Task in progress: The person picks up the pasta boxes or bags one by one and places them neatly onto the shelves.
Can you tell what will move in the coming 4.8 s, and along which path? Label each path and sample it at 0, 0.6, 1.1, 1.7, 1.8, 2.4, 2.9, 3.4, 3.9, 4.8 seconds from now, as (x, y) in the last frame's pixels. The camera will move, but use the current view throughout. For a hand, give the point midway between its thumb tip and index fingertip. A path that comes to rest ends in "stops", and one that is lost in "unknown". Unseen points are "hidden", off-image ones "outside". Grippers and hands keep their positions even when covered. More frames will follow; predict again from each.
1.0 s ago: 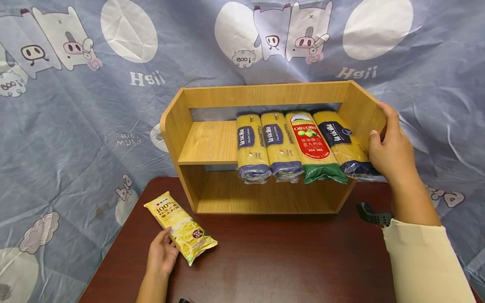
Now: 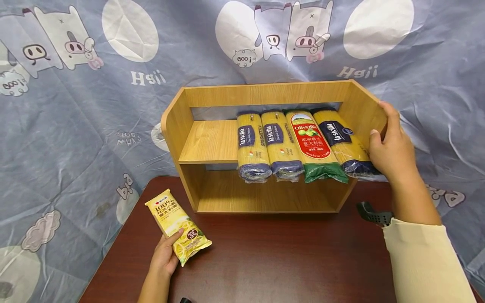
light yellow pasta bag with 100% label: (178, 226) (177, 223) (176, 222) (173, 218) (172, 218) (169, 213) (166, 209) (167, 206) (177, 206) (192, 207)
left hand: (185, 225) (185, 225) (185, 225) (184, 224) (184, 224) (184, 222) (182, 221) (184, 221) (192, 220) (204, 219)

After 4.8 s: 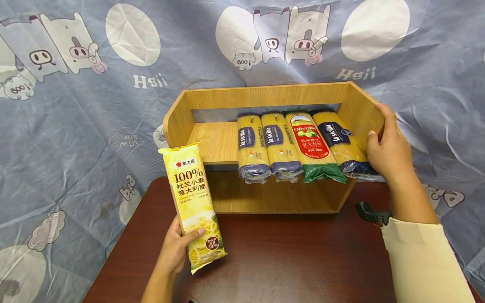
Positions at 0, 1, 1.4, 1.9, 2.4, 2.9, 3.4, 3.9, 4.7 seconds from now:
light yellow pasta bag with 100% label: (193, 207) (206, 204) (208, 200) (208, 190) (209, 179) (210, 168) (210, 165) (210, 166) (215, 160)
left hand: (205, 219) (214, 212) (215, 209) (216, 198) (216, 183) (216, 171) (212, 168) (200, 182) (209, 176)

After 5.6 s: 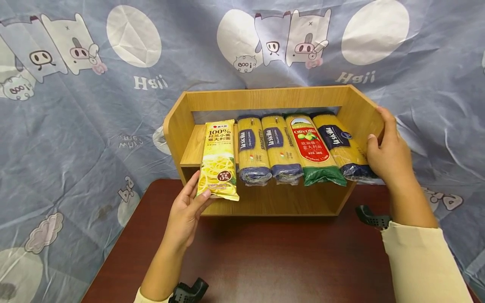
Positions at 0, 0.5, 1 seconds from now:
left hand: (208, 181) (214, 172) unknown

